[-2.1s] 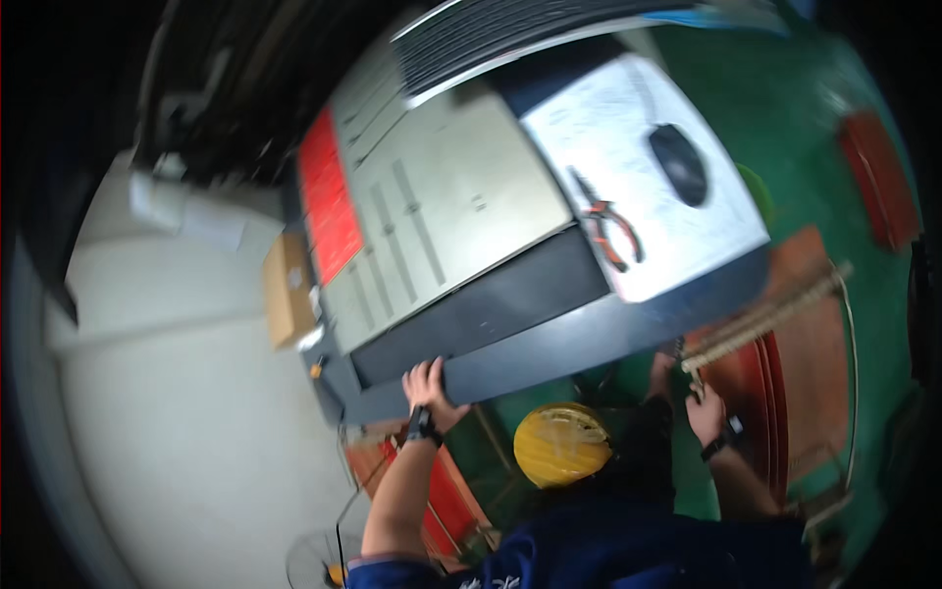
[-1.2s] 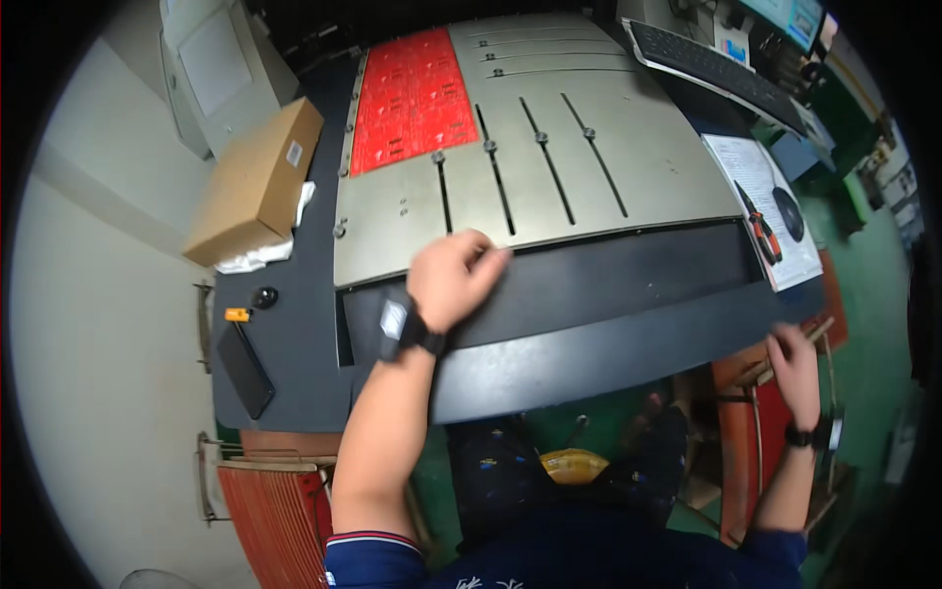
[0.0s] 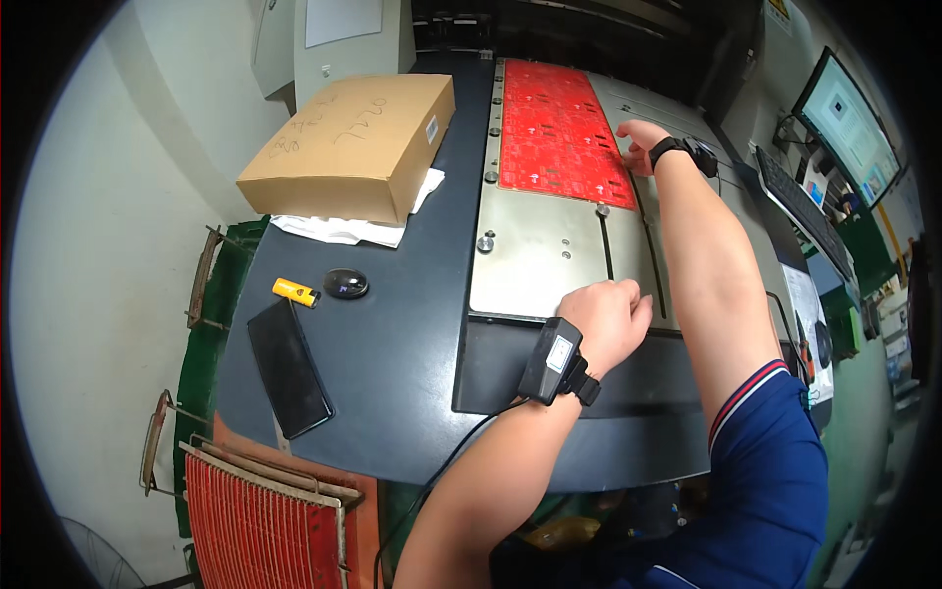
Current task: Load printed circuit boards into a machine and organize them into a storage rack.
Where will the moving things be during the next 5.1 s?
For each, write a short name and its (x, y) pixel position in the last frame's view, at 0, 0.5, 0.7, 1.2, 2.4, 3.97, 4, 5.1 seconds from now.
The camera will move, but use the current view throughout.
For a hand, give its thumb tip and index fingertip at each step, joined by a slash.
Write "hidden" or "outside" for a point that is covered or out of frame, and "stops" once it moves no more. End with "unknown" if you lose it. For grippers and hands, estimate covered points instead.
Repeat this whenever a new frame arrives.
red printed circuit board: (558, 130) (577, 138) (668, 217) (618, 197) (561, 144) (608, 139) (608, 139) hidden
left hand: (644, 300)/(625, 312) (633, 294)/(617, 294) (626, 273)/(614, 248) (489, 226)/(503, 194) (599, 255)/(577, 263) (577, 266)/(556, 268) (574, 268)/(554, 269) (672, 553)/(676, 541)
right hand: (618, 131)/(630, 145) (631, 162)/(618, 153) (731, 212)/(712, 200) (831, 356)/(903, 279) (585, 185)/(600, 185) (704, 519)/(707, 506) (692, 537)/(693, 525) outside

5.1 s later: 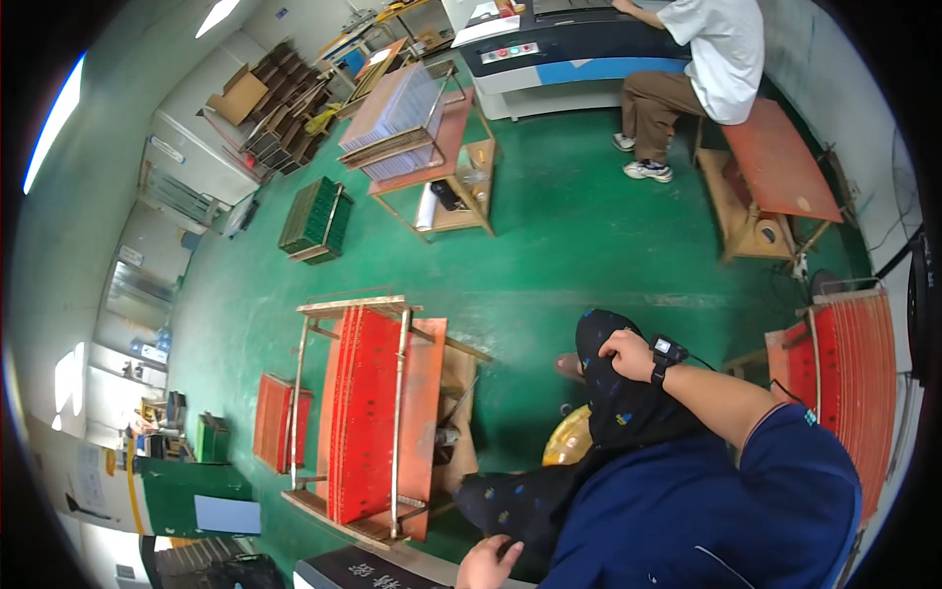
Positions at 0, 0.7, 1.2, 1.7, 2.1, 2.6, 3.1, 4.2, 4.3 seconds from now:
left hand: (522, 545)/(510, 540) (525, 549)/(523, 539) (515, 548)/(509, 537) (490, 528)/(481, 521) (495, 543)/(486, 540) (476, 530)/(469, 522) (478, 492)/(474, 482) (471, 554)/(467, 545) (472, 555)/(468, 544)
right hand: (616, 353)/(603, 353) (611, 396)/(596, 390) (577, 407)/(568, 403) (564, 405)/(564, 402) (547, 405)/(547, 401) (780, 203)/(784, 204) (876, 355)/(882, 368) unknown

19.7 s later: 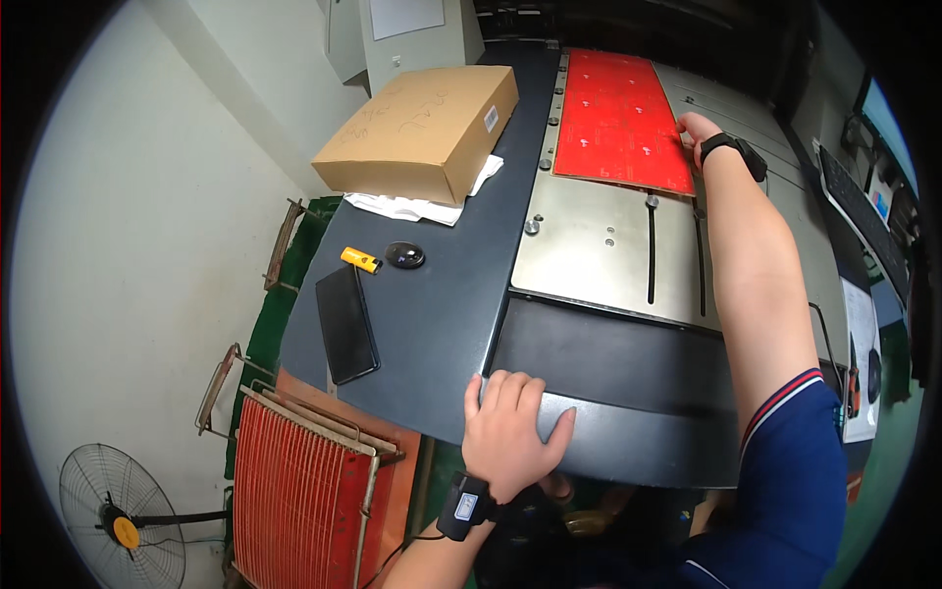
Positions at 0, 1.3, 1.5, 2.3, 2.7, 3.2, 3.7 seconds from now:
left hand: (564, 413)/(540, 386) (542, 379)/(516, 353) (541, 377)/(517, 352) (585, 365)/(550, 344) (617, 390)/(571, 358) (622, 394)/(574, 360) (623, 393)/(579, 359)

